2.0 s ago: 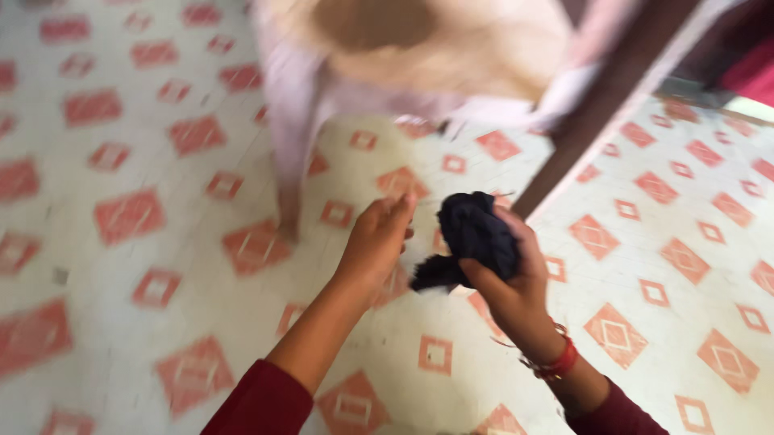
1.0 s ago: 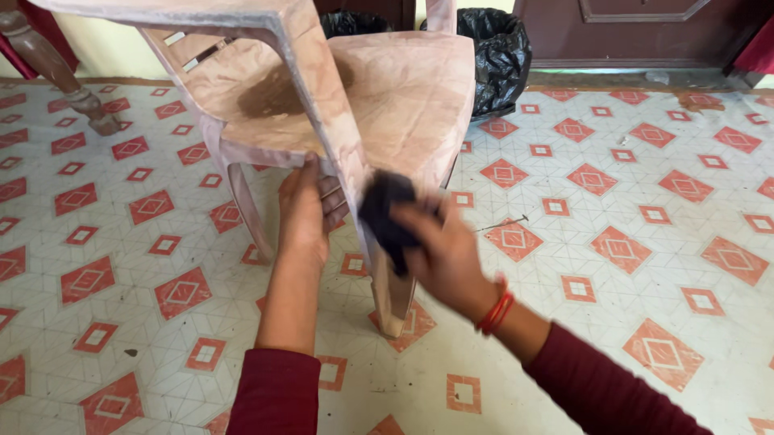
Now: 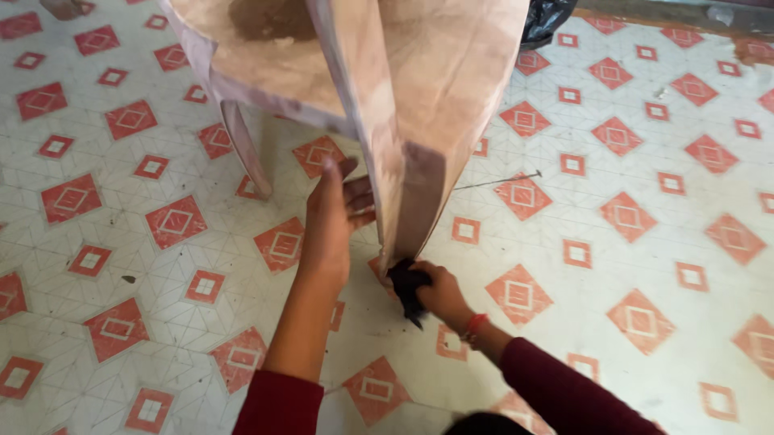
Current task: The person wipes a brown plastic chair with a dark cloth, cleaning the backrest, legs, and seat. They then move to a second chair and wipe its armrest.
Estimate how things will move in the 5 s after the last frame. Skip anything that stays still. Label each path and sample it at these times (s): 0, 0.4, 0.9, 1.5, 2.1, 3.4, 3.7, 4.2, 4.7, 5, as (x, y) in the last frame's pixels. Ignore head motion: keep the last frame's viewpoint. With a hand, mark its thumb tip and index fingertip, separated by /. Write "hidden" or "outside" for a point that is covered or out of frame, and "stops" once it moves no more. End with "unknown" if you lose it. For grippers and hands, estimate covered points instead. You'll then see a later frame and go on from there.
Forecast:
dark cloth: (409, 288) (476, 188) (523, 16) outside (626, 8) (585, 9) (579, 54) (595, 74) (627, 177) (644, 201)
light brown plastic chair with dark stained seat: (333, 42) (333, 42) (333, 42) (454, 36) (448, 56) (423, 87) (427, 104) (433, 120) (431, 174) (436, 192)
left hand: (328, 163)/(357, 163) (309, 220)/(326, 221) (409, 213)/(328, 264) (442, 240)/(385, 279) (294, 217)/(209, 232) (533, 48)/(539, 84) (596, 99)/(537, 125) (602, 171)/(556, 167) (613, 285)/(561, 268) (609, 319)/(555, 295)
right hand: (422, 288)/(410, 268) (501, 183)/(483, 166) outside outside outside outside/(555, 3) (568, 54)/(518, 33) (593, 67)/(551, 79) (624, 163)/(576, 170) (643, 191)/(587, 191)

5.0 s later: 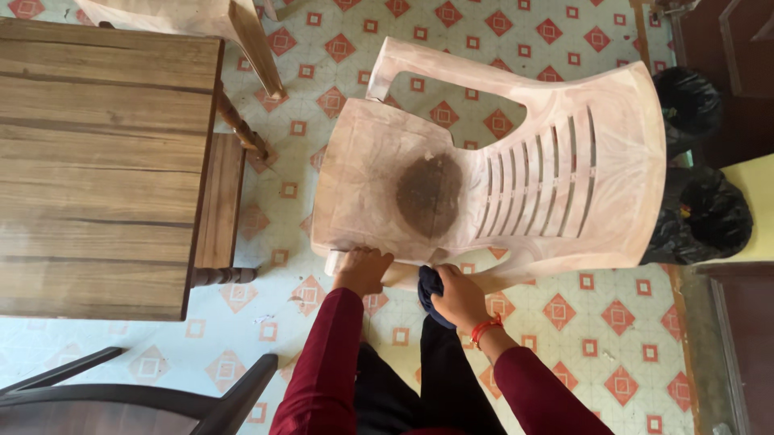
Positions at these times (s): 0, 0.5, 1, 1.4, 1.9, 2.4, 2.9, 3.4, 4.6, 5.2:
dark cloth: (432, 294) (451, 279) (484, 266) (490, 263) (493, 261) (495, 270) (498, 269) (499, 274) (251, 378) (306, 308)
light brown plastic chair with dark stained seat: (429, 196) (436, 195) (438, 193) (436, 193) (432, 195) (430, 196) (435, 199) (438, 201) (486, 211) (486, 211)
left hand: (378, 287)/(387, 262) (379, 271)/(384, 257) (378, 273)/(382, 259) (378, 276)/(381, 260) (377, 278)/(382, 260) (378, 281)/(379, 260) (381, 281)/(383, 260) (383, 289)/(384, 264) (195, 421)/(148, 422) outside/(150, 434)
right hand: (436, 293)/(435, 268) (459, 275)/(460, 249) (495, 268)/(492, 242) (500, 266)/(500, 238) (506, 263)/(501, 237) (510, 286)/(498, 256) (513, 285)/(502, 249) (515, 286)/(506, 256) (253, 371)/(229, 362) (306, 296)/(296, 276)

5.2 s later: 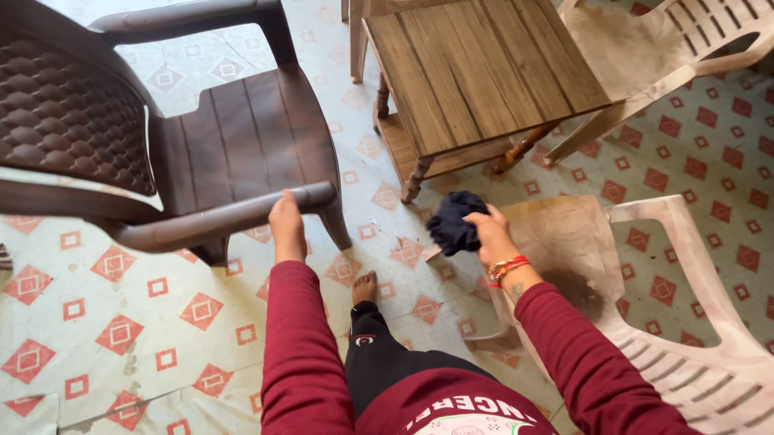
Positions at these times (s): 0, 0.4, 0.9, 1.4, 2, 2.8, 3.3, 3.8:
dark cloth: (455, 222) (576, 240) (632, 322) (703, 394) outside outside outside outside
left hand: (288, 189)/(296, 194) (229, 252)/(269, 233) (293, 248)/(256, 244) (203, 323)/(262, 286) (318, 255)/(285, 243) (286, 259)/(347, 223) (512, 298)/(482, 264) (411, 241)/(432, 226)
right hand: (468, 215)/(469, 202) (607, 234)/(593, 225) (660, 324)/(641, 299) (746, 409)/(736, 383) outside outside outside outside

